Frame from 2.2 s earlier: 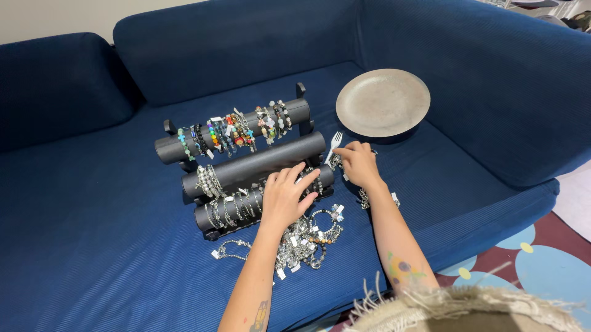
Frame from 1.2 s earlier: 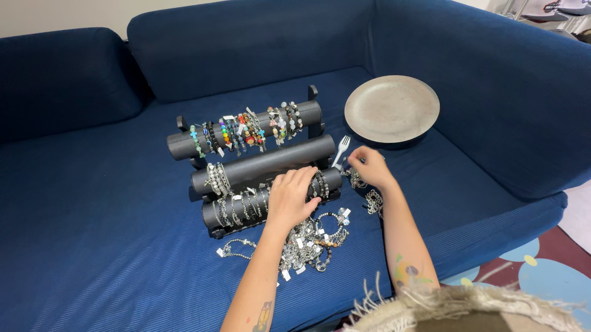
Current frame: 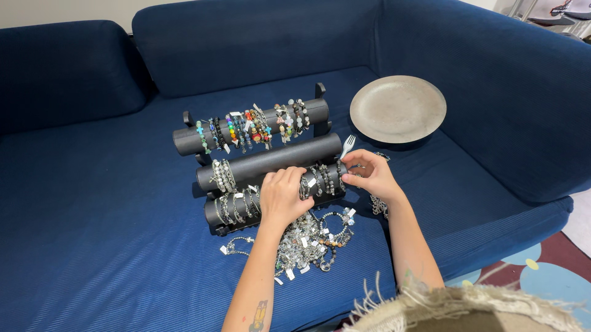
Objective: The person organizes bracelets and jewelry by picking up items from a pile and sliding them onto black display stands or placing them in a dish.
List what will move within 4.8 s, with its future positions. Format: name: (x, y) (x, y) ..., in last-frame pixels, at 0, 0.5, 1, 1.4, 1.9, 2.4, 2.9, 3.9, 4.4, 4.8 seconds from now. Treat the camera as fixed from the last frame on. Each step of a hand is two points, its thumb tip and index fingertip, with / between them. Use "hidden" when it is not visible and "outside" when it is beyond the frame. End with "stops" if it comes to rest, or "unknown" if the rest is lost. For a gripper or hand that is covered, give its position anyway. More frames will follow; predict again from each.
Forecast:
black and grey beaded bracelet: (342, 175) (334, 179) (330, 181) stops
tangle of silver chain bracelets: (365, 179) (365, 179) (365, 179) (365, 179) (365, 179) (365, 179) (365, 179) (366, 174) (376, 174) (383, 172)
left hand: (308, 197)/(303, 172) (309, 198)/(303, 172) (311, 199)/(306, 168) (322, 198)/(320, 171) (320, 193)/(317, 174) (317, 195)/(312, 173) (325, 196)/(320, 174) (321, 194)/(322, 177) (267, 210)/(266, 207) (282, 233)/(282, 232)
right hand: (343, 179)/(343, 163) (339, 187)/(334, 163) (334, 182)/(329, 166) (336, 188)/(331, 172) (332, 185)/(330, 168) (334, 185)/(333, 168) (392, 144)/(389, 141) (376, 180)/(377, 179) (387, 148)/(388, 149) (387, 145)/(386, 142)

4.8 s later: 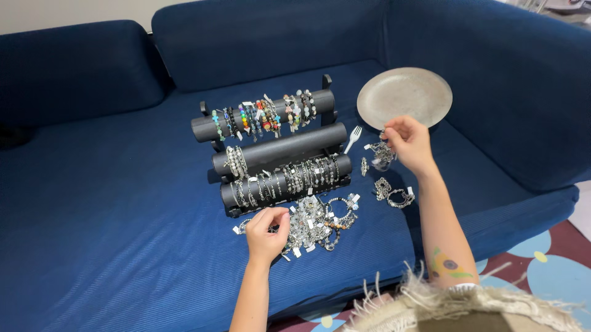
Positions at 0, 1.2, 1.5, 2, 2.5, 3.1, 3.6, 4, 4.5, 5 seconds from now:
grey stone bead bracelet with tag: hidden hidden hidden hidden hidden (315, 220) (313, 197) (322, 188) (326, 185) (341, 184)
tangle of silver chain bracelets: (382, 155) (358, 177) (347, 200) (321, 218) (339, 212) stops
silver chain bracelet with tag: hidden (301, 192) (311, 198) (285, 212) (258, 232) (258, 244) hidden hidden hidden hidden
left hand: (286, 212)/(286, 211) (299, 191)/(310, 193) (306, 200)/(319, 195) (283, 211)/(291, 215) (256, 221)/(256, 224) (315, 236)/(317, 212) (301, 208)/(298, 195) (317, 218)/(315, 207) (304, 206)/(308, 204) (307, 213)/(305, 212)
right hand: (387, 130)/(386, 127) (359, 159)/(353, 158) (346, 182)/(343, 175) (320, 209)/(318, 213) (344, 207)/(344, 198) (320, 217)/(320, 219) (322, 184)/(319, 191) (327, 169)/(321, 170) (328, 170)/(322, 171) (343, 168)/(338, 167)

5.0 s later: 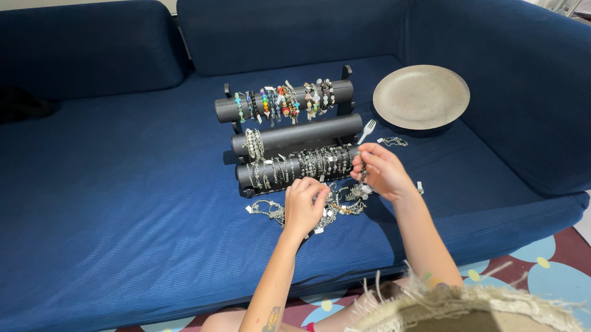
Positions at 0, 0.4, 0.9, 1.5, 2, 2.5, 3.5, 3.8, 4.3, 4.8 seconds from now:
grey stone bead bracelet with tag: (361, 167) (378, 161) (335, 172) (327, 178) (321, 180) (345, 186) (344, 183) (331, 187) (321, 189) (321, 190)
left hand: (327, 191)/(324, 191) (280, 176)/(280, 172) (343, 184)/(340, 170) (321, 180)/(331, 163) (313, 171)/(327, 166) (339, 190)/(342, 188) (332, 187)/(339, 184) (328, 186)/(337, 179) (321, 187)/(330, 177) (322, 192)/(330, 180)
right hand: (363, 152)/(359, 151) (381, 149)/(379, 147) (348, 167)/(340, 159) (356, 162)/(354, 160) (358, 165)/(357, 164) (352, 183)/(351, 184) (352, 177)/(352, 168) (348, 174)/(340, 157) (346, 173)/(336, 162) (352, 170)/(346, 160)

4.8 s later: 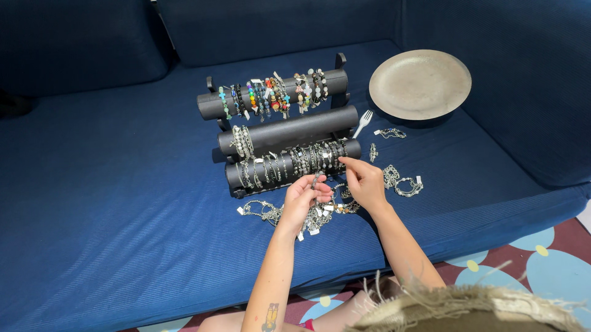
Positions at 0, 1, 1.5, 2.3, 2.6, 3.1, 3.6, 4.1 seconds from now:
grey stone bead bracelet with tag: (316, 187) (376, 158) (369, 159) (367, 160) (369, 159) (367, 152) (358, 149) (358, 148)
left hand: (317, 190)/(325, 177) (284, 172)/(284, 155) (295, 178)/(291, 151) (341, 174)/(336, 134) (346, 163)/(346, 137) (326, 169)/(334, 141) stops
right hand: (349, 166)/(342, 156) (371, 155)/(370, 145) (364, 157)/(361, 148) (363, 157)/(359, 149) (365, 157)/(362, 148) (364, 153)/(363, 145) (359, 152)/(360, 137) (361, 150)/(359, 136)

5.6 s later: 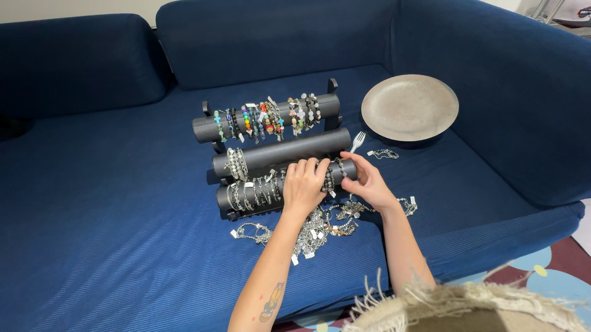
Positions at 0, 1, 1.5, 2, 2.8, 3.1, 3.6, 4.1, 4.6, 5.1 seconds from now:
clear and silver bead bracelet with tag: hidden hidden hidden hidden (312, 242) (308, 222) (315, 206) (309, 206) (315, 209) (330, 202)
left hand: (323, 190)/(326, 160) (340, 196)/(332, 161) (306, 188)/(298, 172) (267, 238)/(271, 235) (288, 253)/(288, 251) (287, 253)/(288, 251) (287, 238)/(287, 233) (287, 200)/(292, 207) (295, 209)/(302, 216) (257, 192)/(257, 185)
right hand: (341, 183)/(340, 155) (346, 175)/(347, 161) (364, 169)/(366, 162) (325, 226)/(317, 217) (314, 251)/(312, 242) (313, 220)/(311, 221) (321, 193)/(313, 196) (324, 207)/(314, 195) (328, 205)/(314, 189) (330, 191)/(314, 187)

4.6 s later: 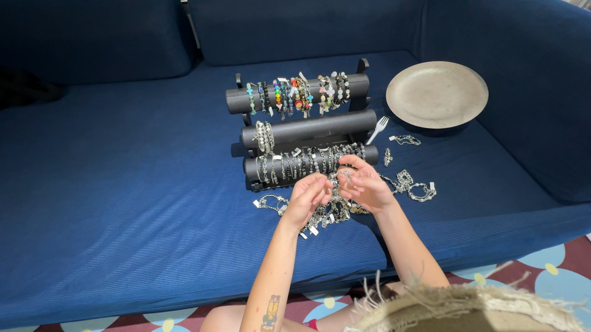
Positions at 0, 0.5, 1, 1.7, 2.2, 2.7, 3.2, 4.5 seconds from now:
clear and silver bead bracelet with tag: (342, 182) (356, 176) (375, 123) (360, 112) (361, 108) (346, 118) (303, 128) (269, 133)
left hand: (321, 180)/(328, 188) (287, 161)/(287, 155) (246, 127)/(245, 136) (232, 129)/(241, 136) (231, 129)/(241, 136) (231, 129)/(240, 134) (234, 127)/(239, 132) (258, 140)/(247, 124)
right hand: (355, 178)/(342, 162) (357, 165)/(342, 161) (369, 123)/(372, 113) (360, 117)/(363, 94) (362, 108)/(365, 105) (355, 115)/(358, 94) (304, 140)/(304, 114) (274, 124)/(267, 114)

